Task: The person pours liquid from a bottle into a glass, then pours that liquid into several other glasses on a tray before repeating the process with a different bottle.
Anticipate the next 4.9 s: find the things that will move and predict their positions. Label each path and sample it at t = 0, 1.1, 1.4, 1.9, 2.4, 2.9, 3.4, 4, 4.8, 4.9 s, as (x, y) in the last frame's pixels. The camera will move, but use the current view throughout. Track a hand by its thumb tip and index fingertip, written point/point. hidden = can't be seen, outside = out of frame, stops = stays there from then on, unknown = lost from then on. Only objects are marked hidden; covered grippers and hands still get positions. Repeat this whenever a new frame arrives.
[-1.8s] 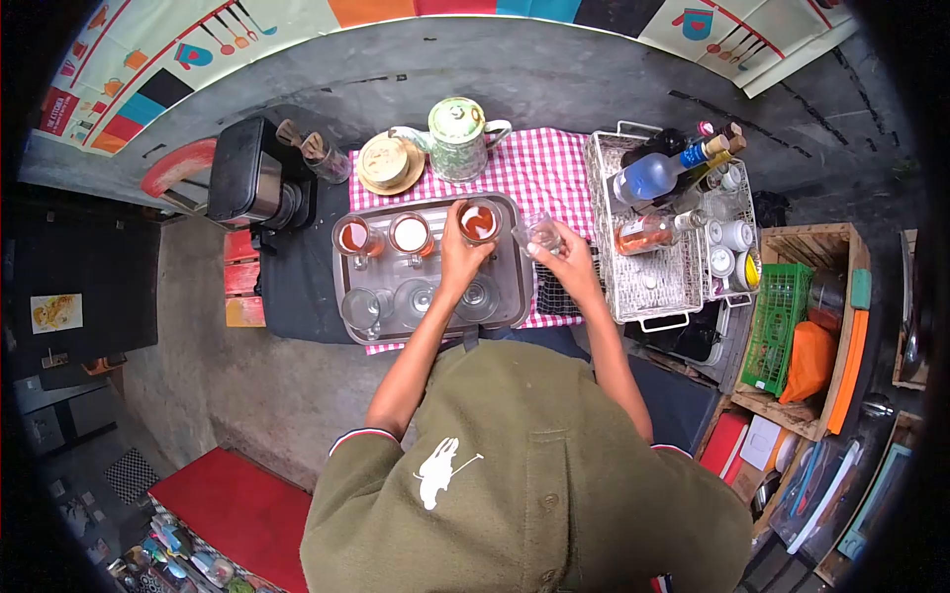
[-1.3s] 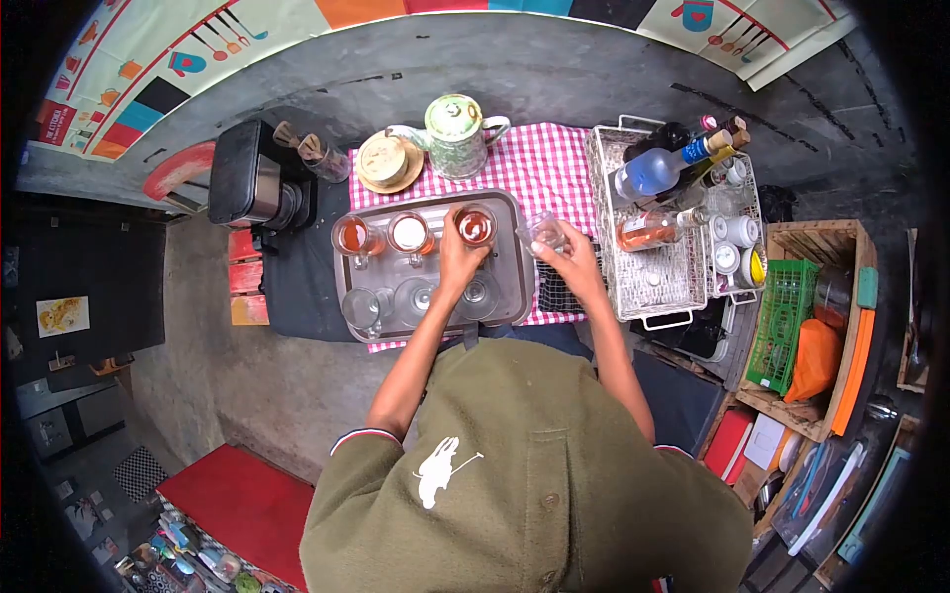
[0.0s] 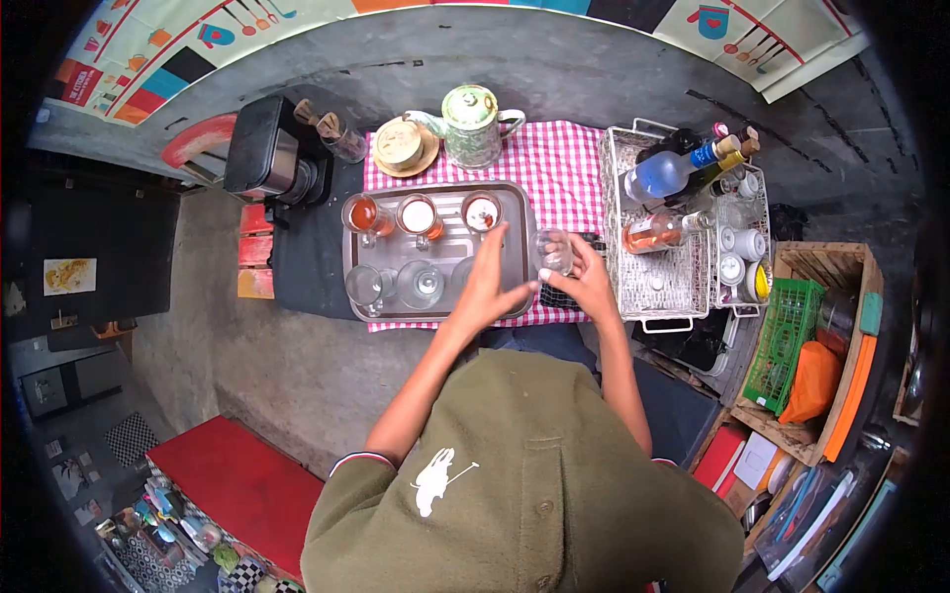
small clear glass: (554, 254) (609, 274) (623, 266) (627, 256) (622, 240) (624, 241) (623, 243) (629, 248) stops
clear bottle of reddish liquid: (661, 231) (661, 231) (661, 231) (662, 231) (657, 226) (665, 232) (696, 240) (689, 272) (690, 286) (691, 289)
left hand: (530, 282)/(500, 222) (628, 290)/(605, 253) (640, 283)/(618, 243) (641, 272)/(625, 232) (640, 256)/(619, 215) (639, 259)/(621, 217) (640, 261)/(621, 220) (644, 267)/(626, 224) (644, 270)/(631, 231) (644, 271)/(631, 232)
right hand: (542, 274)/(550, 236) (671, 268)/(669, 260) (700, 250)/(710, 232) (663, 230)/(672, 209) (657, 222)/(664, 208) (675, 219)/(677, 211) (710, 226)/(703, 215) (681, 261)/(673, 254) (666, 282)/(668, 282) (666, 285)/(669, 284)

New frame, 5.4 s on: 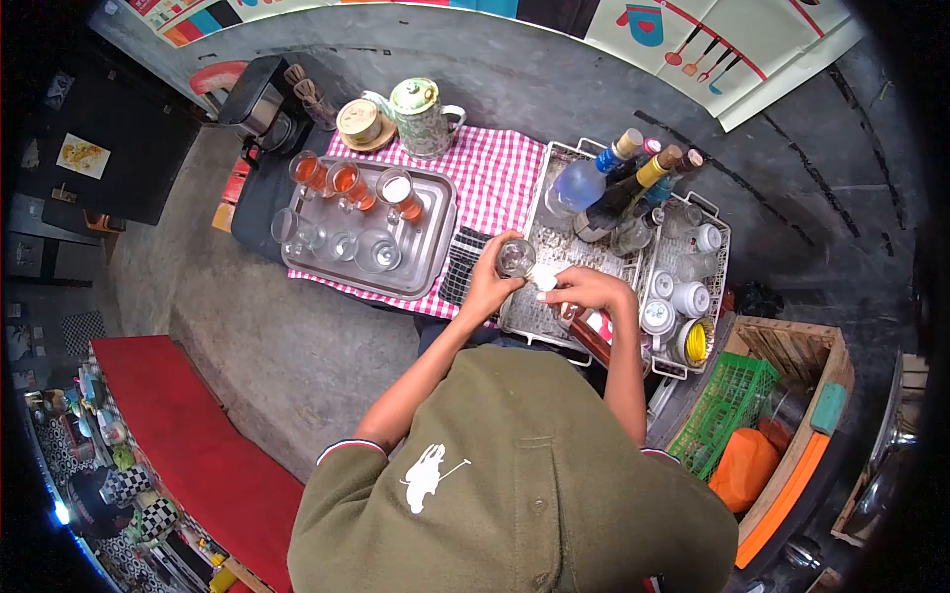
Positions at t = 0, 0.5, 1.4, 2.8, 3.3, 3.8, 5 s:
small clear glass: (515, 258) (517, 261) (516, 261) (513, 261) (514, 260) (515, 251) (512, 237)
clear bottle of reddish liquid: (583, 319) (586, 321) (584, 319) (584, 315) (584, 314) (583, 314) (564, 249)
left hand: (523, 280)/(518, 237) (525, 284)/(522, 241) (521, 284)/(518, 242) (521, 284)/(517, 241) (520, 281)/(517, 239) (526, 273)/(517, 228) (528, 262)/(518, 212)
right hand: (537, 297)/(553, 305) (539, 300)/(553, 310) (536, 299)/(553, 308) (533, 296)/(558, 310) (532, 295)/(557, 309) (538, 288)/(553, 295) (560, 239)/(569, 224)

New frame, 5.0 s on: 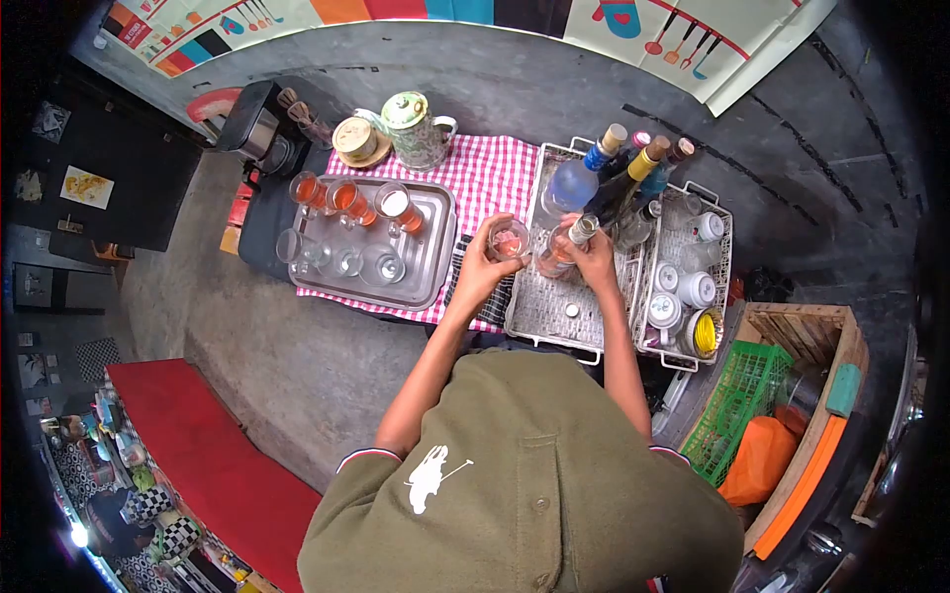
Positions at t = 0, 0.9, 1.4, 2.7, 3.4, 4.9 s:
small clear glass: (508, 242) (507, 238) (476, 231) (431, 220) (428, 218) (378, 199)
glass mug of red drink: (399, 209) (399, 209) (399, 209) (399, 209) (397, 206) (375, 203)
left hand: (525, 265)/(512, 217) (525, 265)/(511, 217) (487, 259)/(473, 203) (402, 224)/(374, 175) (402, 220)/(387, 185) (388, 229)/(373, 176)
right hand: (556, 240)/(565, 224) (581, 262)/(589, 237) (484, 268)/(495, 207) (411, 236)/(439, 205) (410, 234)/(436, 203) (368, 223)/(390, 176)

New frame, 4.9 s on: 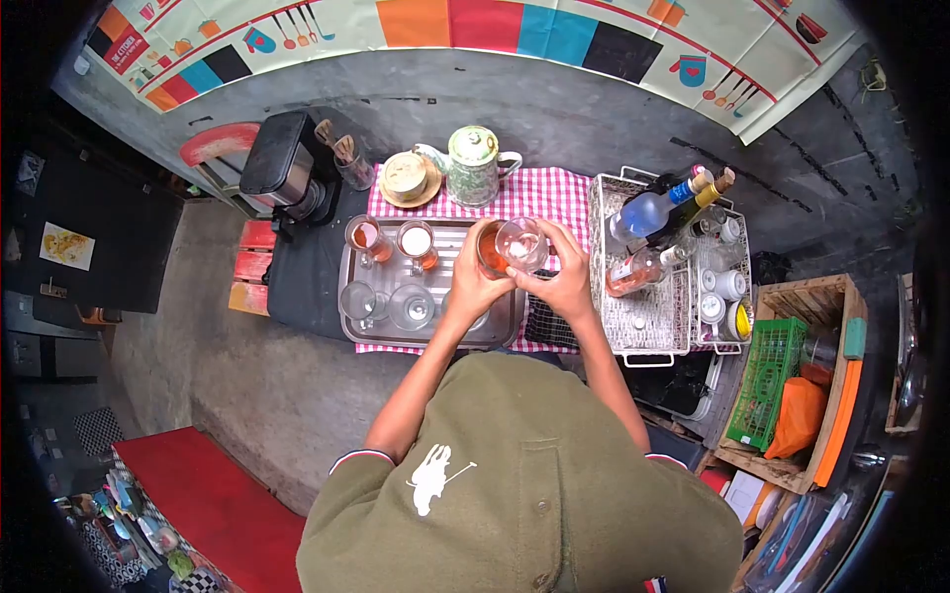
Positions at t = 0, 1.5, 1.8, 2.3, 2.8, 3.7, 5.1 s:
small clear glass: (521, 245) (525, 250) (524, 248) (521, 247) (517, 246) (515, 247) (521, 219)
right hand: (512, 271)/(533, 221) (515, 273)/(529, 228) (513, 272)/(527, 227) (510, 271)/(524, 226) (510, 271)/(522, 228) (508, 272)/(518, 228) (508, 234)/(530, 212)

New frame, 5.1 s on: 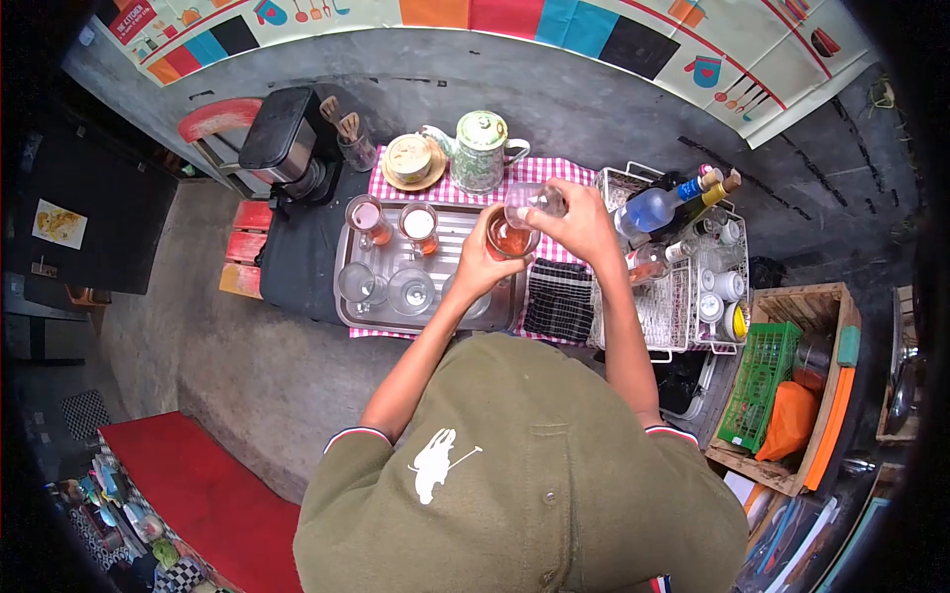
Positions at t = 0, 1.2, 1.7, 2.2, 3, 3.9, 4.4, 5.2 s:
small clear glass: (534, 203) (533, 195) (549, 207) (546, 225) (544, 229) (564, 255) (570, 273) (614, 296)
glass mug of red drink: (511, 234) (498, 229) (487, 223) (477, 230) stops
left hand: (528, 261)/(506, 206) (518, 251)/(490, 201) (502, 244)/(476, 196) (490, 248)/(469, 207) (486, 250)/(465, 212) (483, 264)/(448, 231) (546, 307)/(526, 277) (627, 307)/(603, 274)
right hand: (522, 217)/(543, 197) (522, 208)/(535, 196) (536, 215)/(543, 207) (535, 230)/(542, 226) (535, 233)/(541, 230) (553, 264)/(556, 251) (565, 292)/(568, 259) (614, 316)/(616, 275)

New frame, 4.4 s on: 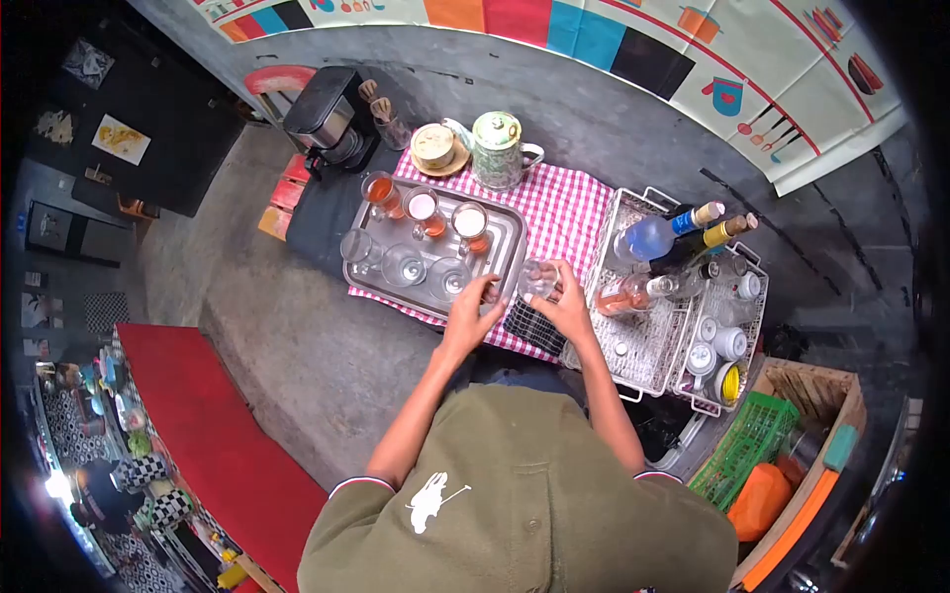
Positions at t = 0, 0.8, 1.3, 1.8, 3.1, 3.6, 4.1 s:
small clear glass: (539, 280) (577, 315) (584, 299) (590, 289) (589, 287) (582, 290) (586, 296)
clear bottle of reddish liquid: (629, 294) (629, 294) (629, 294) (633, 294) (629, 296) (644, 306) (633, 336)
left hand: (507, 307)/(495, 274) (590, 329)/(571, 290) (599, 316)/(587, 277) (600, 311)/(595, 268) (601, 308)/(592, 269) (589, 311)/(584, 270) (591, 317)/(589, 276)
right hand: (526, 297)/(541, 267) (571, 334)/(585, 294) (638, 325)/(642, 319) (629, 296)/(660, 280) (631, 286)/(637, 275) (648, 297)/(649, 288) (617, 328)/(620, 317)

